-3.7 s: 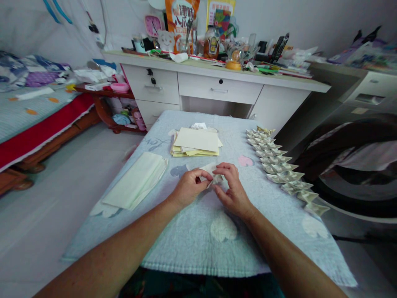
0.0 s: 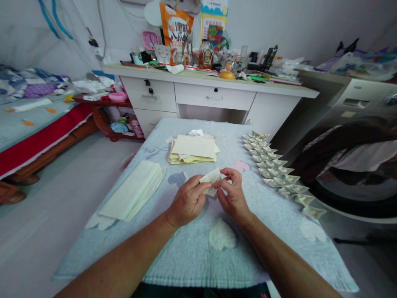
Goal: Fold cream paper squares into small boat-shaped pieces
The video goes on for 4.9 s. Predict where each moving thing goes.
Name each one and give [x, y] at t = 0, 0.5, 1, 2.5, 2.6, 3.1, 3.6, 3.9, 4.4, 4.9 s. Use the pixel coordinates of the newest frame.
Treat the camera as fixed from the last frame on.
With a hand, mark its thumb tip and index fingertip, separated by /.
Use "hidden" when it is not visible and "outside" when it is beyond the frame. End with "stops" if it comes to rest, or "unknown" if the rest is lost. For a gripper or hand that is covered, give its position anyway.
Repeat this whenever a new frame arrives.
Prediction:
small folded cream paper: [211, 180] [212, 181] [213, 179] [213, 180] [213, 179] [213, 181] [212, 183] [209, 189] [213, 189] [208, 196]
left hand: [203, 192]/[214, 186] [202, 193]/[214, 189] [205, 194]/[214, 183] [209, 197]/[217, 179] [209, 197]/[216, 178] [210, 195]/[214, 182] [210, 189]/[212, 182] [208, 187]/[212, 181] [208, 189]/[206, 188] [210, 187]/[207, 188]
right hand: [221, 189]/[213, 186] [221, 188]/[214, 187] [222, 189]/[215, 187] [219, 194]/[211, 190] [218, 193]/[212, 187] [214, 189]/[217, 172] [218, 186]/[218, 172] [219, 193]/[212, 184] [217, 186]/[216, 184] [212, 193]/[214, 188]

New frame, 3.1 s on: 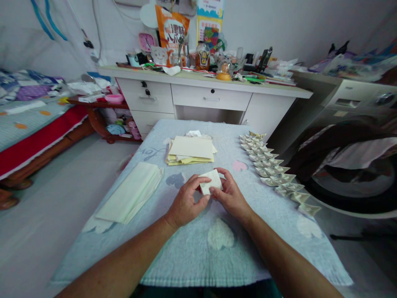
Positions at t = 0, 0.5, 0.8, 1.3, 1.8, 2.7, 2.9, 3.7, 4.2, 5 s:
small folded cream paper: [210, 181] [209, 183] [207, 189] [211, 190] [206, 196] [206, 198] [205, 197] [205, 196] [206, 201] [210, 198]
left hand: [208, 195]/[212, 182] [208, 189]/[210, 183] [205, 187]/[210, 181] [206, 189]/[204, 188] [208, 188]/[205, 188] [206, 187]/[205, 191] [206, 187]/[203, 193] [205, 189]/[203, 193] [210, 194]/[208, 196] [212, 191]/[212, 195]
right hand: [211, 189]/[215, 172] [216, 186]/[215, 172] [217, 193]/[209, 184] [214, 186]/[213, 184] [210, 193]/[212, 188] [211, 189]/[213, 193] [210, 189]/[213, 194] [211, 190]/[209, 192] [210, 190]/[212, 192] [211, 189]/[216, 190]

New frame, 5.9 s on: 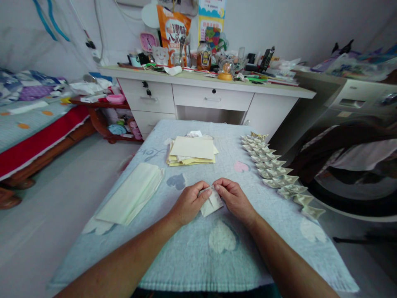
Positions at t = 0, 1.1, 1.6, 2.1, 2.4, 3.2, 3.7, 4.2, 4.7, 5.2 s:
small folded cream paper: [211, 203] [212, 203] [213, 204] [214, 205] [213, 205] [211, 202] [209, 206] [205, 196] [210, 195] [209, 192]
left hand: [212, 191]/[211, 196] [212, 191]/[211, 197] [212, 192]/[211, 198] [215, 195]/[214, 200] [214, 193]/[212, 200] [212, 190]/[209, 198] [211, 190]/[209, 196] [204, 181]/[203, 186] [209, 189]/[208, 190] [207, 188]/[205, 185]
right hand: [215, 186]/[213, 191] [216, 188]/[214, 192] [215, 189]/[214, 192] [216, 190]/[217, 195] [216, 190]/[218, 195] [213, 191]/[215, 198] [210, 194]/[215, 202] [213, 193]/[218, 201] [215, 188]/[216, 192] [218, 190]/[216, 186]

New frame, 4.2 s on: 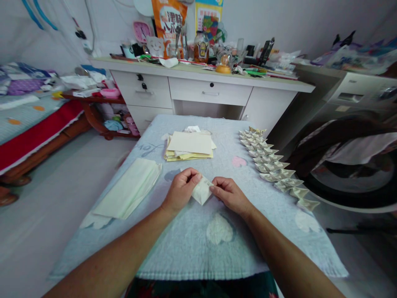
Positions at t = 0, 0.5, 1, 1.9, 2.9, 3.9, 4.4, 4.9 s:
left hand: [201, 175]/[200, 181] [206, 183]/[205, 184] [204, 182]/[203, 180] [199, 186]/[207, 187] [203, 194]/[208, 190] [203, 187]/[210, 184] [204, 187]/[210, 184] [208, 193]/[212, 183]
right hand: [210, 187]/[215, 195] [212, 182]/[213, 186] [215, 185]/[213, 180] [210, 190]/[211, 187] [210, 189]/[211, 187] [218, 191]/[205, 191] [222, 199]/[206, 201] [215, 186]/[217, 173]

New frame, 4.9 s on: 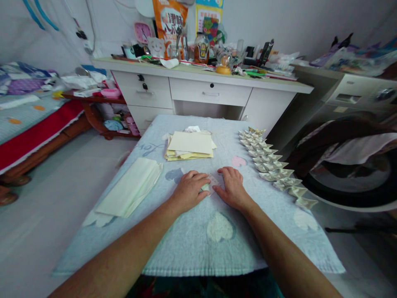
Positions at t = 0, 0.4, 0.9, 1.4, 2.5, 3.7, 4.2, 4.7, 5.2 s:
left hand: [209, 192]/[213, 182] [210, 194]/[212, 182] [209, 195]/[212, 182] [209, 195]/[212, 182] [205, 187]/[202, 180] [208, 188]/[207, 192] [206, 184]/[205, 187] [200, 181]/[204, 182] [202, 191]/[209, 188]
right hand: [215, 185]/[218, 172] [211, 191]/[218, 168] [217, 184]/[222, 164] [219, 180]/[225, 160] [214, 187]/[214, 180] [213, 182]/[214, 186] [213, 182]/[215, 186] [219, 187]/[217, 186] [217, 196]/[211, 192]

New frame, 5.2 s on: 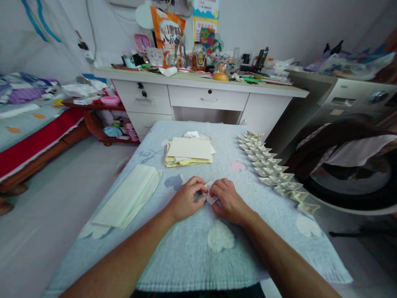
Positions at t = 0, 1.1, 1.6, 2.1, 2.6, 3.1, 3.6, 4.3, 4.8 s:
left hand: [202, 198]/[209, 194] [212, 203]/[212, 202] [212, 200]/[212, 202] [209, 197]/[209, 200] [208, 197]/[207, 199] [205, 196]/[204, 198] [204, 194]/[203, 197] [203, 192]/[202, 197] [200, 194]/[200, 197]
right hand: [218, 202]/[212, 198] [217, 200]/[213, 197] [223, 197]/[222, 198] [224, 196]/[222, 198] [214, 197]/[215, 198] [214, 193]/[216, 196] [214, 191]/[218, 193] stops

